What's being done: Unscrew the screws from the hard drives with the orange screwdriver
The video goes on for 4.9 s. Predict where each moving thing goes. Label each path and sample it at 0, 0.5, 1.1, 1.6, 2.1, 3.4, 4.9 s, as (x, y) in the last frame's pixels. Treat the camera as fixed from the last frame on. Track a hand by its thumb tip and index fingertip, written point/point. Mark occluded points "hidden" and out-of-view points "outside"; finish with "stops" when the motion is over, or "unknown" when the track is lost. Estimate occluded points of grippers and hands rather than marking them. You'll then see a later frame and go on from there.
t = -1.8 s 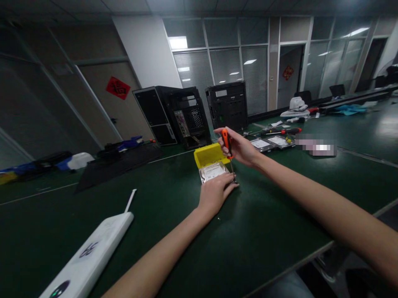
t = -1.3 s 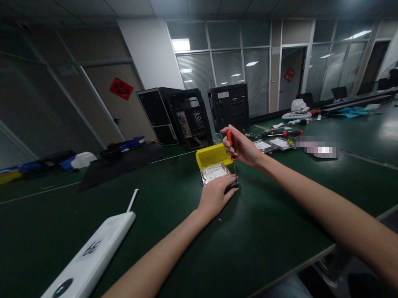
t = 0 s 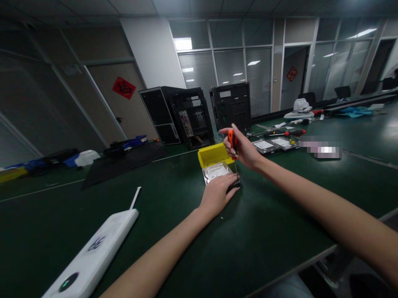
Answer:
right hand: (232, 128)/(224, 135) (227, 136)/(229, 140) (228, 135)/(227, 140) (231, 131)/(225, 143) (234, 129)/(223, 140) (225, 140)/(229, 142) (226, 136)/(222, 136)

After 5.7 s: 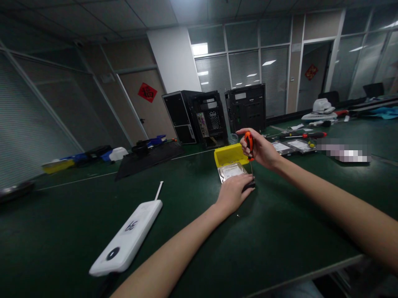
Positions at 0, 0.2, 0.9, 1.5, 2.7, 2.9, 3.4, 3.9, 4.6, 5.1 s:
left hand: (253, 189)/(256, 179) (254, 189)/(256, 179) (253, 189)/(256, 180) (253, 189)/(256, 180) (253, 190)/(256, 180) (253, 189)/(256, 179) (254, 190)/(257, 180) (250, 181)/(253, 173) (239, 225)/(238, 213) (236, 212)/(236, 209)
right hand: (251, 131)/(240, 134) (246, 137)/(244, 137) (247, 134)/(246, 137) (249, 134)/(248, 138) (247, 134)/(242, 140) (243, 139)/(247, 138) (248, 133)/(246, 138) (251, 129)/(241, 140) (244, 136)/(242, 142) (252, 131)/(242, 142)

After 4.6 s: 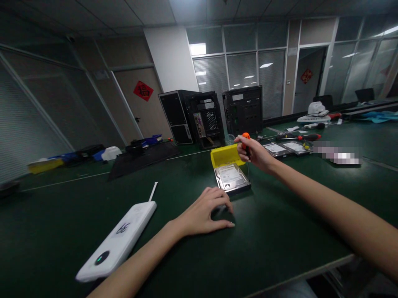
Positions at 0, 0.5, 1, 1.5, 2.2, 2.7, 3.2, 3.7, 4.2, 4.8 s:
orange and black screwdriver: (248, 151) (247, 150) (247, 151) (233, 155) (230, 157) (228, 160) (228, 160) (227, 162) (242, 152) (239, 153)
left hand: (234, 227)/(234, 215) (231, 214)/(232, 211) (218, 187)/(218, 188) (224, 191)/(223, 191) (225, 194)/(221, 193) (224, 195)/(221, 193) (224, 197)/(222, 191) (221, 202)/(217, 192) (209, 204)/(209, 198) (220, 192)/(221, 193)
right hand: (241, 138)/(238, 143) (248, 132)/(239, 143) (248, 134)/(241, 136) (229, 149)/(233, 139) (226, 153)/(228, 143) (223, 156)/(225, 146) (224, 156)/(226, 146) (223, 158)/(224, 149) (236, 146)/(240, 139) (233, 147)/(237, 140)

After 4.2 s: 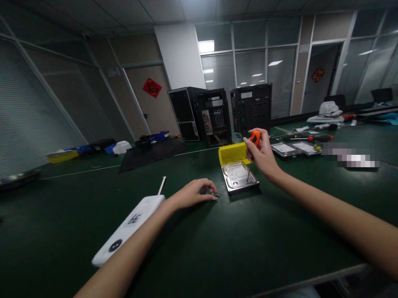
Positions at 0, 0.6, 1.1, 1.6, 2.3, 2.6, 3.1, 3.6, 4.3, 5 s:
orange and black screwdriver: (253, 148) (250, 149) (249, 151) (248, 151) (241, 156) (243, 155) (241, 156) (222, 154) stops
left hand: (217, 199)/(217, 193) (229, 188)/(229, 188) (230, 186)/(231, 187) (227, 181)/(229, 182) (231, 187)/(230, 175) (229, 189)/(231, 181) (228, 190)/(232, 181) (234, 187)/(231, 179) (232, 189)/(231, 177) (233, 192)/(230, 177)
right hand: (247, 141)/(251, 134) (244, 143)/(249, 135) (240, 147)/(244, 140) (242, 145)/(246, 138) (236, 153)/(240, 143) (237, 151)/(242, 142) (236, 154)/(240, 143) (212, 152)/(211, 142) (216, 152)/(216, 142) (216, 152)/(215, 143)

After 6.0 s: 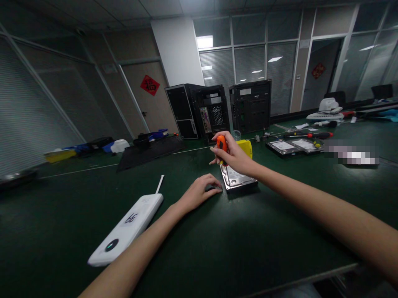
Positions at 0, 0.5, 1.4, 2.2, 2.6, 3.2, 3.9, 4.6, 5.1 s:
left hand: (221, 190)/(223, 189) (223, 185)/(226, 185) (224, 188)/(228, 188) (232, 192)/(227, 185) (233, 190)/(228, 186) stops
right hand: (214, 151)/(213, 141) (214, 150)/(214, 140) (214, 150)/(214, 141) (214, 149)/(214, 139) (214, 148)/(215, 137) (214, 150)/(214, 140) (214, 151)/(212, 137) (207, 151)/(212, 143) (211, 138)/(214, 138)

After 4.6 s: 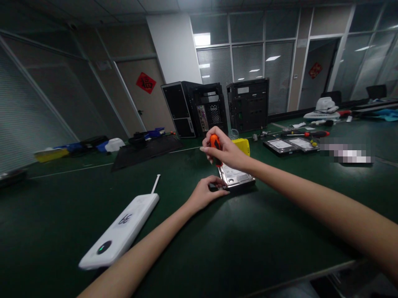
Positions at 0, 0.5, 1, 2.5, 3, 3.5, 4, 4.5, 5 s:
right hand: (203, 150)/(208, 142) (207, 137)/(210, 137) (201, 135)/(199, 143) (207, 131)/(199, 144) (198, 142)/(202, 150) (197, 152)/(213, 151) (200, 157)/(192, 158) (199, 150)/(195, 149) (201, 132)/(198, 145)

